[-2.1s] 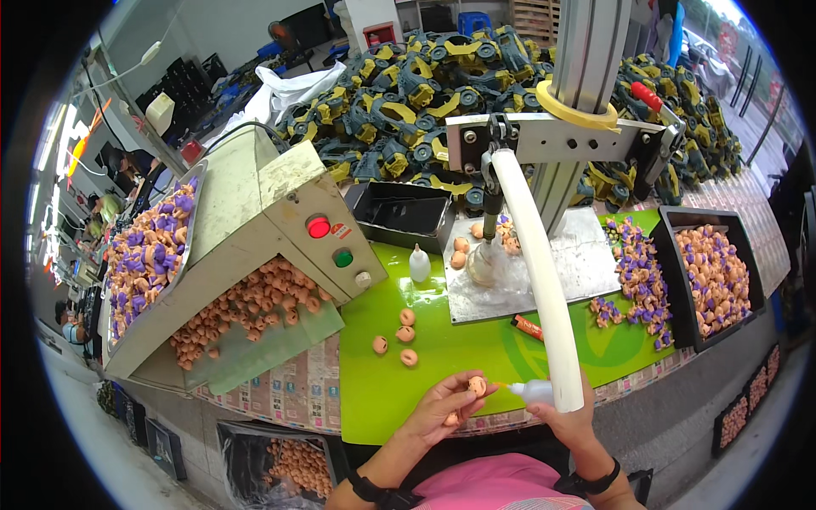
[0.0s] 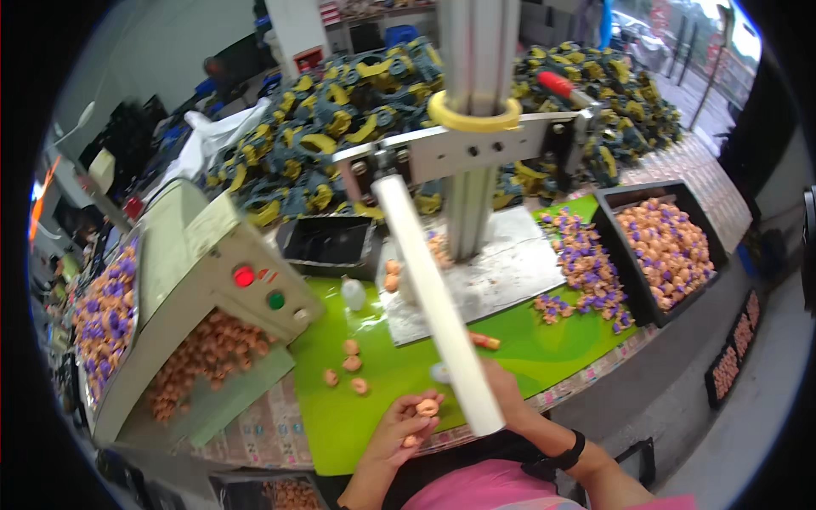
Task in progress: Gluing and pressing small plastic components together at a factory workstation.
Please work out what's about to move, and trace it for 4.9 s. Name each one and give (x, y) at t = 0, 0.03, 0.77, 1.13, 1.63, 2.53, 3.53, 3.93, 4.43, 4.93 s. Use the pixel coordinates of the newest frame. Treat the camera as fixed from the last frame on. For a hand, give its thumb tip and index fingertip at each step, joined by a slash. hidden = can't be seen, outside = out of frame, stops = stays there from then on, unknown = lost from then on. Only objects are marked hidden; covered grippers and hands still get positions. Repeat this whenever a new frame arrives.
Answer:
white press lever: (437, 306) (437, 306) (437, 306) (437, 306) (437, 306) (354, 42) (358, 97) stops
peach plastic doll head: (427, 408) (424, 408) (438, 418) (460, 412) (467, 419) (412, 411) (350, 378) (400, 294) (412, 289) (413, 287)
peach plastic doll head: (411, 441) (407, 443) (421, 451) (434, 449) (423, 450) (400, 452) (341, 419) hidden hidden hidden
purple and peach doll body: hidden hidden (541, 323) (520, 357) (479, 415) (408, 398) (338, 372) (391, 286) (402, 286) (401, 286)
assembled purple and peach doll: hidden hidden hidden hidden hidden (401, 315) (673, 279) hidden hidden hidden
left hand: (428, 420)/(422, 399) (425, 421)/(419, 401) (436, 428)/(437, 405) (449, 421)/(458, 402) (464, 426)/(467, 407) (411, 420)/(413, 401) (348, 380)/(349, 365) (407, 299)/(404, 297) (416, 291)/(412, 279) (418, 289)/(410, 280)
right hand: (464, 385)/(464, 355) (471, 380)/(471, 351) (543, 325)/(545, 313) (497, 400)/(492, 392) (482, 414)/(482, 402) (367, 163)/(353, 89) (666, 278)/(668, 276) (619, 293)/(622, 284) (504, 286)/(503, 273) (310, 89)/(366, 27)

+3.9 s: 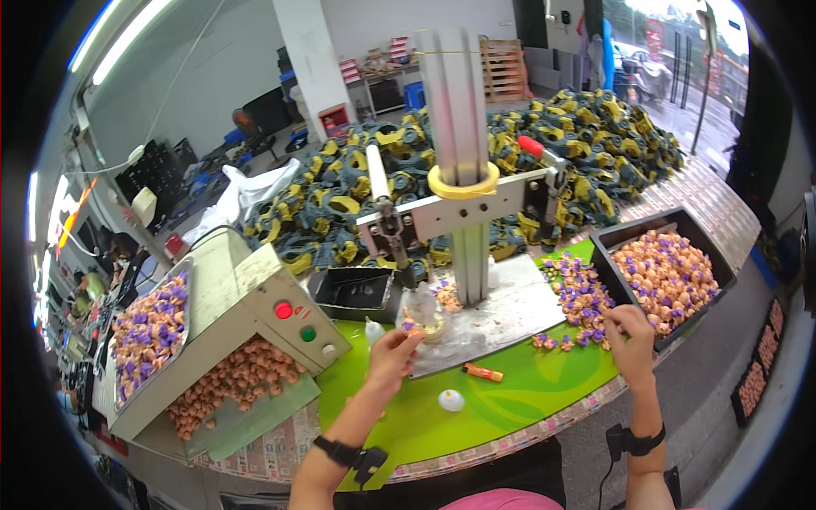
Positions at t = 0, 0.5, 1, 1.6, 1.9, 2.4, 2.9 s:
small white glue bottle: (450, 400) (450, 400) (450, 400) (450, 400) (450, 400) (473, 412) (507, 428)
white press lever: (377, 175) (377, 175) (377, 175) (427, 308) (447, 319) stops
peach plastic doll head: hidden hidden hidden hidden (400, 392) (429, 427) (458, 427)
left hand: (421, 337)/(420, 336) (431, 331)/(427, 321) (433, 330)/(426, 322) (425, 340)/(418, 325) (395, 389)/(395, 375) (423, 431)/(429, 417) (452, 435)/(458, 420)
right hand: (614, 322)/(616, 314) (490, 317)/(488, 305) (336, 169)/(373, 115) (412, 391)/(405, 373) (459, 411)/(471, 361) (468, 422)/(473, 404) (493, 438)/(510, 416)

